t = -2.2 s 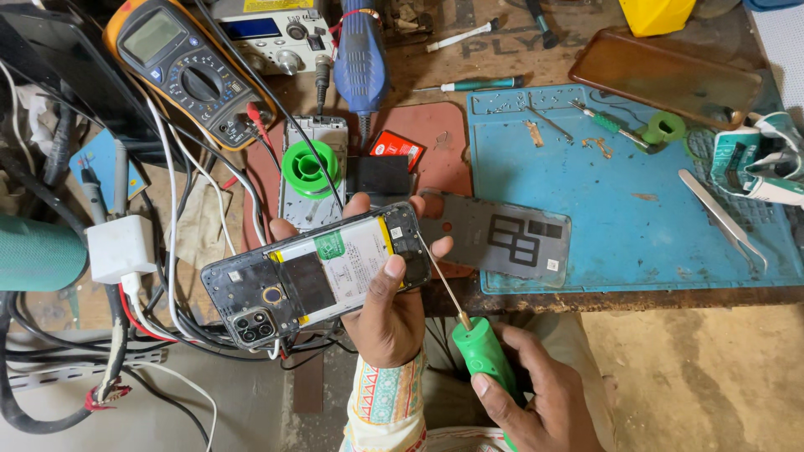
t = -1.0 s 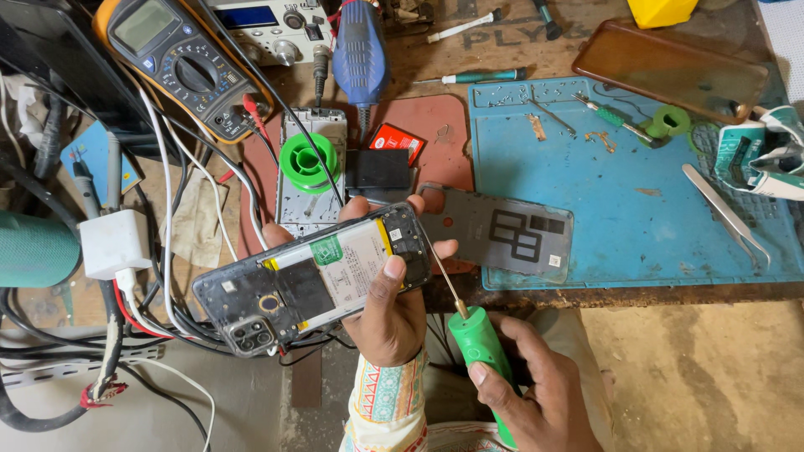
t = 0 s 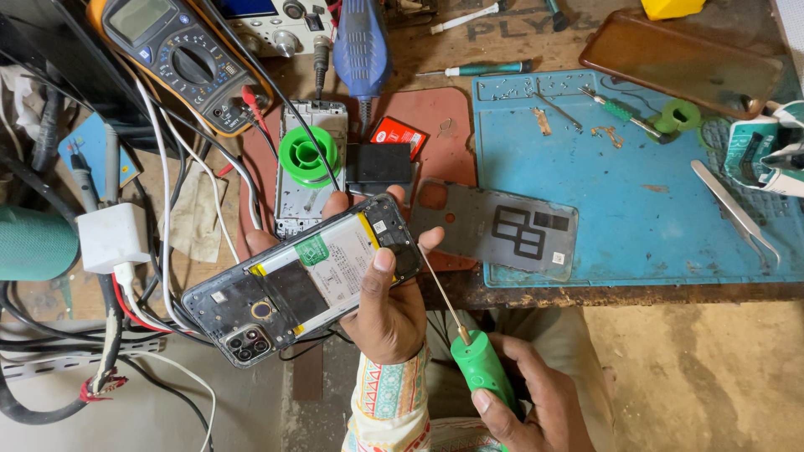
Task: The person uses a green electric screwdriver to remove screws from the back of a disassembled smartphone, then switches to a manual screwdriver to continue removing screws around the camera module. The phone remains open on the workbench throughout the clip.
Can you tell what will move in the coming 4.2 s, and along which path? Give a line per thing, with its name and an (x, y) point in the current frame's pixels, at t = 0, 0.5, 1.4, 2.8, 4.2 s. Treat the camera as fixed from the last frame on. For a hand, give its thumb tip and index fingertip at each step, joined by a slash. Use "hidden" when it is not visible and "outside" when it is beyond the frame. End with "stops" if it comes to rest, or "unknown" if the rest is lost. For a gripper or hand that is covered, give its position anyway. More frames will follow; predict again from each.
green electric screwdriver: (486, 374) (482, 380) (482, 369) (479, 354) (493, 368)
left hand: (384, 252)/(339, 195) (384, 253)/(338, 195) (387, 260)/(273, 221) (392, 259)/(317, 203) (371, 293)/(347, 210)
right hand: (481, 391)/(481, 340) (476, 387)/(469, 341) (482, 391)/(471, 322) (478, 370)/(472, 318) (489, 381)/(483, 328)

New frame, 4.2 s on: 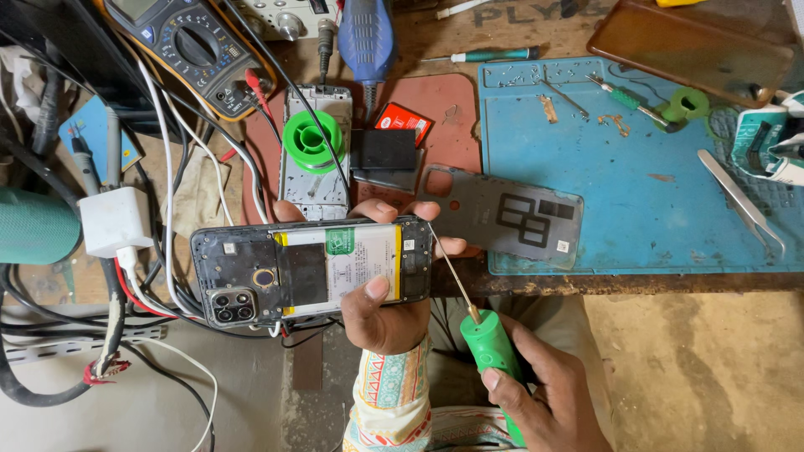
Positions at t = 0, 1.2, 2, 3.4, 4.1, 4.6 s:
opened smartphone with exposed battery: (312, 270) (340, 300) (350, 233) (393, 214) (373, 219) (361, 222)
green electric screwdriver: (495, 358) (515, 249) (549, 309) (612, 332) (598, 328) (584, 336)
left hand: (374, 279)/(351, 195) (409, 298)/(332, 217) (298, 270)/(368, 173) (314, 206)/(440, 177) (292, 228)/(413, 178) (281, 248)/(389, 173)
right hand: (491, 370)/(486, 318) (459, 247)/(498, 227) (536, 335)/(545, 273) (603, 368)/(599, 282) (591, 364)/(589, 283) (574, 364)/(577, 290)

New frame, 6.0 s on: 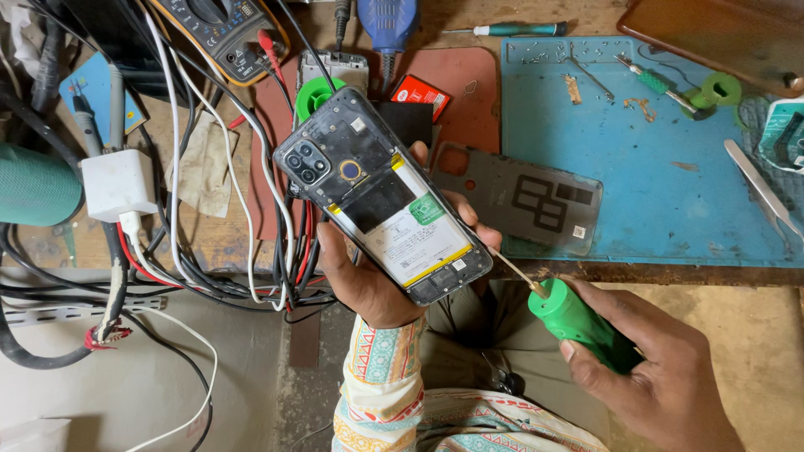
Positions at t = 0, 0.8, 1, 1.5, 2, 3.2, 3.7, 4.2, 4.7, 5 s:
opened smartphone with exposed battery: (383, 198) (428, 220) (432, 241) (425, 251) (432, 258) (369, 283) (325, 264) (154, 377) (136, 400) (153, 393)
green electric screwdriver: (578, 323) (612, 299) (614, 300) (646, 280) (661, 268) (777, 241) (609, 211) (657, 276) (629, 297) (624, 296)
grey phone back cover: (518, 197) (518, 197) (518, 197) (518, 197) (518, 197) (518, 197) (510, 202) (499, 301) (457, 336) (486, 257)
left hand: (313, 235)/(398, 153) (426, 257)/(463, 166) (385, 254)/(475, 191) (356, 264)/(457, 280) (368, 271)/(457, 289) (416, 324)/(398, 215) (346, 306)/(336, 206) (167, 428)/(169, 301) (148, 449)/(155, 334) (170, 441)/(174, 327)
right hand: (567, 351)/(578, 276) (601, 323)/(622, 255) (601, 329)/(617, 255) (623, 305)/(642, 233) (635, 295)/(653, 215) outside (568, 235)/(614, 171) (601, 272)/(608, 231) (586, 304)/(578, 260) (592, 301)/(587, 260)

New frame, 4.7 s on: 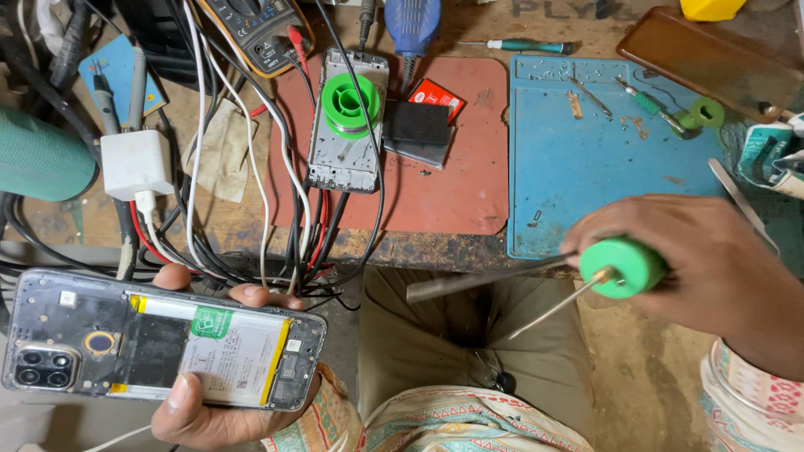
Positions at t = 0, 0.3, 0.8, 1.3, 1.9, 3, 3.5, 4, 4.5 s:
opened smartphone with exposed battery: (167, 342) (185, 336) (168, 336) (182, 327) (265, 276) (436, 219) (465, 207) (467, 197) (468, 186)
green electric screwdriver: (626, 269) (618, 277) (684, 320) (690, 324) (601, 271) (678, 190) (645, 171) (719, 109) (669, 118)
grey phone back cover: (490, 277) (508, 227) (550, 258) (554, 264) (473, 266) (547, 192) stops
left hand: (178, 387)/(186, 285) (199, 381)/(207, 279) (176, 384)/(190, 283) (187, 372)/(200, 265) (262, 312)/(280, 221) (427, 248)/(408, 202) (461, 232)/(447, 194) (464, 220)/(447, 177) (472, 210)/(445, 168)
right hand: (587, 278)/(585, 235) (589, 283)/(588, 244) (640, 325)/(647, 279) (652, 342)/(648, 287) (564, 287)/(562, 247) (641, 211)/(678, 152) (601, 187)/(645, 170) (670, 105)/(681, 104) (618, 112)/(629, 113)

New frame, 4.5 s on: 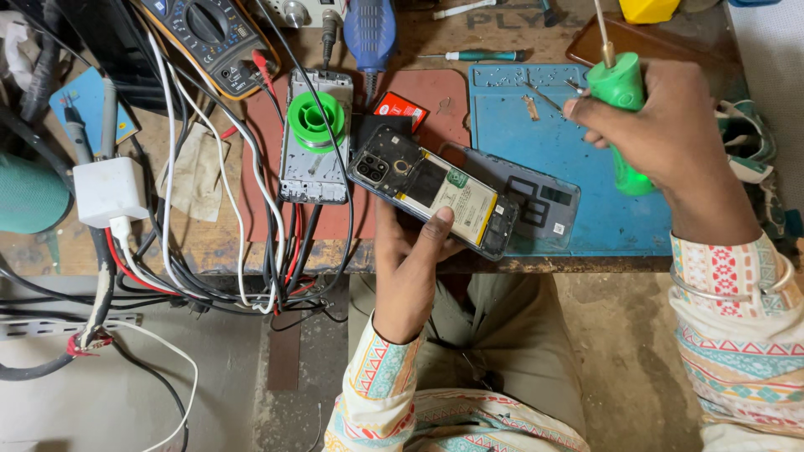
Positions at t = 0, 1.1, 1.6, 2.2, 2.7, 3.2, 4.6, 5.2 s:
opened smartphone with exposed battery: (433, 192) (422, 165) (436, 199) (445, 194) stops
green electric screwdriver: (622, 113) (595, 187) (601, 185) (598, 213) (595, 240) (620, 234) stops
grey phone back cover: (518, 198) (534, 169) (535, 167) (563, 165) stops
red phone battery: (401, 113) (409, 92) (420, 77) (420, 77) (420, 77) (417, 71) hidden hidden
flat black rectangular pad: (379, 127) (396, 114) (402, 106) (402, 106) (402, 106) hidden hidden hidden
left hand: (444, 215)/(415, 176) (424, 177)/(391, 128) (474, 230)/(372, 184) (505, 226)/(473, 181) (571, 233)/(568, 204) (467, 106)/(467, 88) (438, 93)/(449, 81) (464, 51)/outside
right hand: (574, 110)/(585, 111) (558, 195)/(563, 163) (562, 190)/(569, 159) (582, 183)/(572, 187) (580, 205)/(569, 210) (614, 195)/(597, 194) (614, 204)/(599, 207) (616, 201)/(601, 204)

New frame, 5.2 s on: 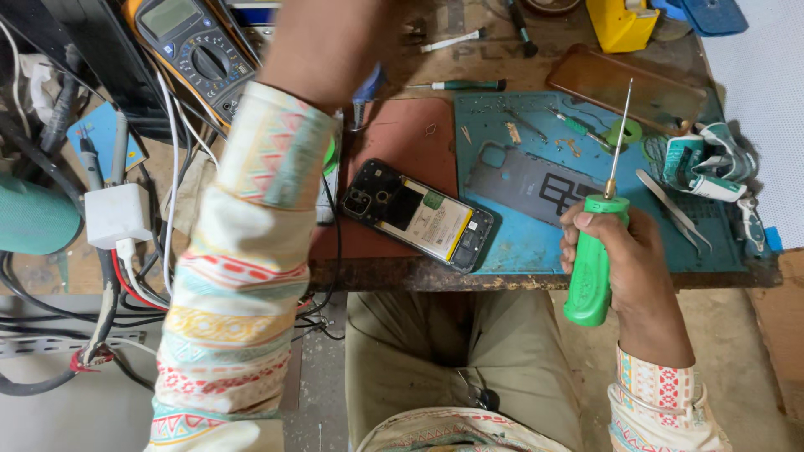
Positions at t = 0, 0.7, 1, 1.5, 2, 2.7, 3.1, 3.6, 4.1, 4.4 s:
opened smartphone with exposed battery: (416, 216) (416, 216) (416, 216) (416, 216) (416, 216) (406, 215) (403, 204) (392, 197) (392, 203) (392, 209)
green electric screwdriver: (595, 254) (596, 258) (597, 259) (692, 112) (674, 73) (620, 69) stops
teal manual screwdriver: (465, 85) (465, 85) (465, 85) (465, 85) (465, 85) (423, 77) (377, 104) (382, 122) (368, 132) (368, 142)
left hand: (427, 83)/(416, 31) (292, 153)/(263, 122) (279, 157)/(251, 127) (274, 144)/(246, 115) (281, 125)/(224, 72) (492, 240)/(458, 194) (475, 228)/(447, 198) (454, 216)/(434, 205) (454, 226)/(438, 210) (452, 227)/(435, 213)
right hand: (583, 216)/(571, 219) (585, 224)/(574, 226) (591, 225)/(580, 229) (647, 120)/(673, 102) (573, 81)/(597, 52) (431, 81)/(427, 64) (382, 117)/(368, 66) (387, 154)/(388, 78) (378, 158)/(372, 97) (373, 160)/(370, 96)

